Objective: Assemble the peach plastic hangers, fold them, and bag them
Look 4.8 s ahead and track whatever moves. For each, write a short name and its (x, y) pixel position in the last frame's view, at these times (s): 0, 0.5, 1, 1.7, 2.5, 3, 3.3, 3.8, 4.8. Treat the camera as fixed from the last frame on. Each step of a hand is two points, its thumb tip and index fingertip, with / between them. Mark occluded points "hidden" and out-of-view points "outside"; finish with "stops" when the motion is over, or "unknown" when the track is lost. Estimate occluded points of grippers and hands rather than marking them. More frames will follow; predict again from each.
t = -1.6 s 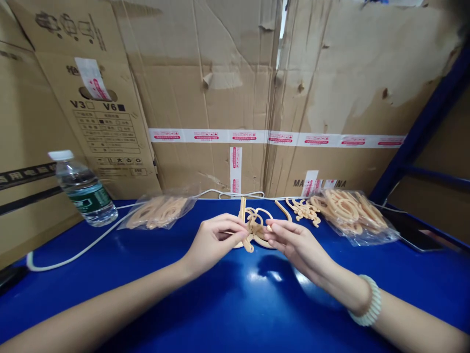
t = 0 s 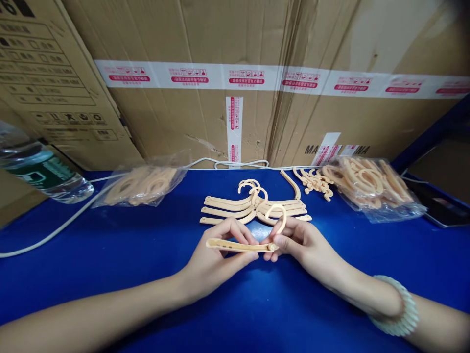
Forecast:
peach plastic hanger arm: (236, 246) (233, 229) (228, 218) (227, 216) (226, 218) (229, 220) (232, 224) (238, 229) (210, 217)
peach plastic hanger hook: (281, 214) (279, 213) (264, 209) (265, 207) (263, 215) (249, 224) (252, 226) (256, 234) (256, 198)
peach plastic hanger arm: (293, 183) (293, 183) (293, 183) (299, 172) (289, 210) (293, 222) (287, 224) (286, 226) (273, 233)
left hand: (259, 250)/(244, 251) (253, 240)/(242, 234) (258, 245)/(244, 230) (257, 243)/(243, 229) (258, 245)/(242, 228) (260, 252)/(246, 235) (258, 253)/(247, 237) (260, 254)/(254, 241) (238, 220)/(225, 216)
right hand: (268, 237)/(273, 240) (268, 234)/(268, 237) (290, 197)/(282, 192) (309, 180)/(301, 177) (272, 235)/(269, 228) (265, 251)/(266, 242) (265, 254)/(264, 246) (264, 257)/(264, 249) (290, 229)/(290, 231)

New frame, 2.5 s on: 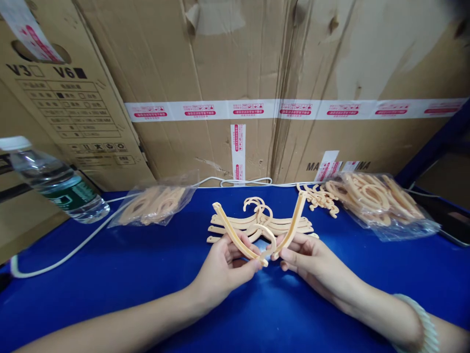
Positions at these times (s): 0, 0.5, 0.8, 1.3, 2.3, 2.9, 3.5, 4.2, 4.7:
peach plastic hanger arm: (234, 237) (236, 239) (239, 243) (245, 248) (218, 236) (226, 259) (229, 217) (228, 219) (230, 212)
peach plastic hanger hook: (269, 233) (255, 243) (258, 245) (263, 254) (261, 216) (266, 222) (260, 196) (259, 195) (260, 190)
peach plastic hanger arm: (293, 228) (298, 241) (293, 244) (292, 246) (280, 252) (286, 254) (278, 222) (276, 221) (276, 212)
left hand: (265, 266)/(249, 247) (268, 273)/(253, 254) (266, 274)/(254, 256) (268, 276)/(261, 261) (245, 239)/(232, 235) (262, 296)/(271, 280) (255, 270)/(257, 240) (251, 269)/(254, 239) (252, 262)/(256, 236)
right hand: (278, 255)/(275, 248) (273, 272)/(273, 263) (272, 275)/(271, 266) (272, 278)/(272, 269) (297, 248)/(297, 250) (309, 249)/(311, 252) (296, 218)/(293, 221) (290, 232)/(279, 227) (289, 230)/(281, 217)

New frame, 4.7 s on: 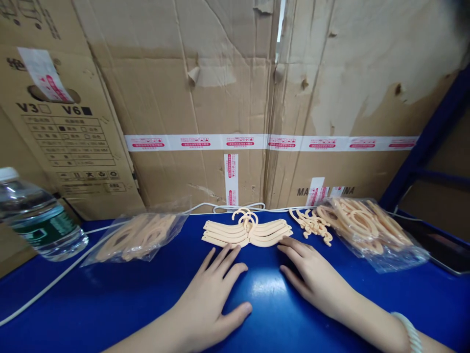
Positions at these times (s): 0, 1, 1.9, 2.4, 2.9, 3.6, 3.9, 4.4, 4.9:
left hand: (246, 306)/(250, 272) (242, 301)/(249, 270) (241, 299)/(246, 269) (240, 295)/(247, 271) (235, 286)/(244, 268) (234, 287)/(243, 269) (235, 288)/(242, 265) (236, 287)/(243, 260) (234, 284)/(238, 250)
right hand: (285, 263)/(276, 248) (278, 276)/(269, 260) (277, 279)/(268, 251) (282, 271)/(273, 261) (315, 226)/(304, 224) (311, 229)/(301, 228) stops

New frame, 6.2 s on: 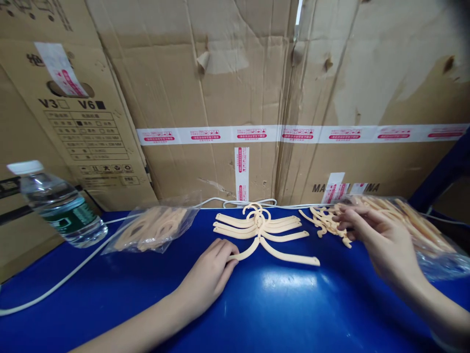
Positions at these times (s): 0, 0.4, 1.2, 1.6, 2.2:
peach plastic hanger hook: (259, 216) (258, 206) (254, 221) (258, 228) (256, 206)
peach plastic hanger arm: (289, 258) (283, 249) (281, 249) (283, 252) (284, 248)
small peach hanger end clip: (345, 222) (331, 204) (331, 234) (326, 234) (334, 232)
left hand: (234, 257)/(238, 263) (231, 253)/(240, 250) (228, 250)/(234, 253) (228, 251)/(235, 254) (229, 254)/(238, 255)
right hand: (346, 209)/(339, 213) (322, 229)/(321, 222) (309, 242)/(311, 247) (307, 250)/(316, 254) (308, 243)/(317, 249)

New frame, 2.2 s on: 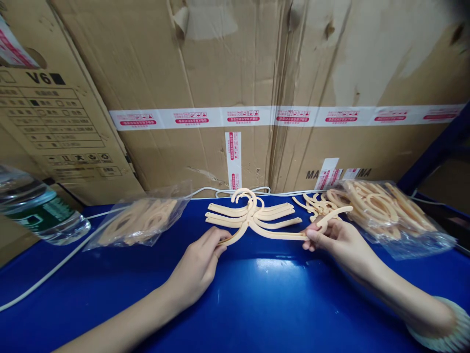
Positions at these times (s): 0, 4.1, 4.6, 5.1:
peach plastic hanger arm: (231, 240) (223, 262) stops
peach plastic hanger hook: (249, 194) (261, 231) stops
peach plastic hanger arm: (278, 235) (288, 271) stops
small peach hanger end clip: (328, 218) (351, 276) (351, 276) (338, 281)
right hand: (302, 229)/(310, 235) (319, 232)/(329, 240) (319, 246)/(324, 252) (329, 273)/(321, 268)

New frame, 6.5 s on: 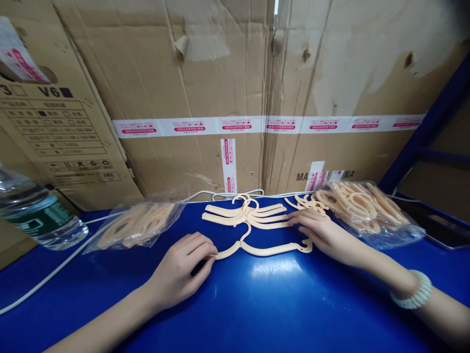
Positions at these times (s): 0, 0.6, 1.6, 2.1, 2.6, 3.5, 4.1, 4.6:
assembled peach plastic hanger: (246, 218) (251, 219) (264, 193) (252, 208) (244, 225) stops
small peach hanger end clip: hidden hidden hidden hidden hidden (306, 205) (327, 193) (303, 223)
left hand: (210, 255)/(217, 260) (210, 255)/(218, 260) (211, 253)/(216, 258) (208, 246)/(209, 224) (210, 248)/(218, 249) (211, 249)/(221, 250) (212, 248)/(218, 251) (209, 247)/(216, 252)
right hand: (301, 226)/(287, 226) (296, 229)/(293, 232) (307, 213)/(311, 214) (301, 225)/(307, 228) (304, 214)/(303, 217) (309, 217)/(305, 223) (325, 193)/(323, 195) (303, 219)/(302, 220)

